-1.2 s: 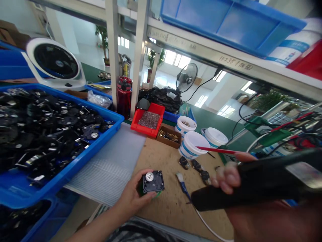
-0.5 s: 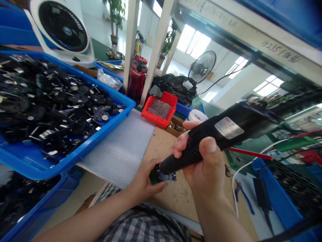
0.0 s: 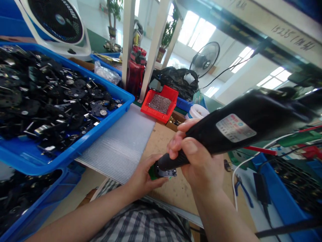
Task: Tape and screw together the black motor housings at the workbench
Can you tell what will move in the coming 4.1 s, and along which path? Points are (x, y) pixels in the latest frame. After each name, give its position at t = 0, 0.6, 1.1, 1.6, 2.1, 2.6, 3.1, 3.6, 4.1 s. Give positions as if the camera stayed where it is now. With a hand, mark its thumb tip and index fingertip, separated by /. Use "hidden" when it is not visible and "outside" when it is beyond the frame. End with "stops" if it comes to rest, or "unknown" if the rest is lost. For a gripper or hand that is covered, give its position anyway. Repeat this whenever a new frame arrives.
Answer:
black electric screwdriver: (221, 131) (198, 129) (271, 139) (262, 143) (255, 144) (250, 146) (258, 136) (248, 133) (243, 132)
green wire spool: (153, 173) (153, 172) (164, 177) hidden hidden hidden hidden hidden hidden
left hand: (168, 179)/(167, 158) (167, 177)/(167, 166) (168, 178)/(171, 163) (170, 173)/(171, 170) stops
right hand: (179, 139)/(181, 130) (155, 146)/(165, 139) (246, 135)/(236, 126) (239, 140)/(228, 132) (212, 146)/(217, 142) (203, 149)/(211, 142) (232, 130)/(226, 127) (219, 131)/(217, 129) (202, 137)/(207, 136)

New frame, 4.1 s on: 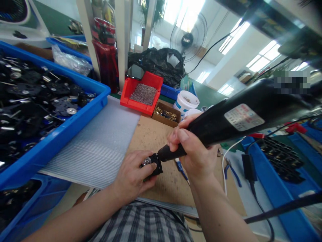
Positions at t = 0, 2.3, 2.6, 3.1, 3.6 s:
black motor housing: (152, 165) (140, 196) (148, 192) stops
test connector with white cable: (179, 165) (180, 160) (170, 203) (168, 205) (169, 206)
left hand: (154, 172)/(155, 168) (141, 177)/(143, 171) (154, 191)/(149, 175) stops
right hand: (176, 132)/(183, 130) (182, 164)/(177, 159) (173, 215)/(169, 193) (171, 213)/(167, 196) (172, 214)/(168, 195)

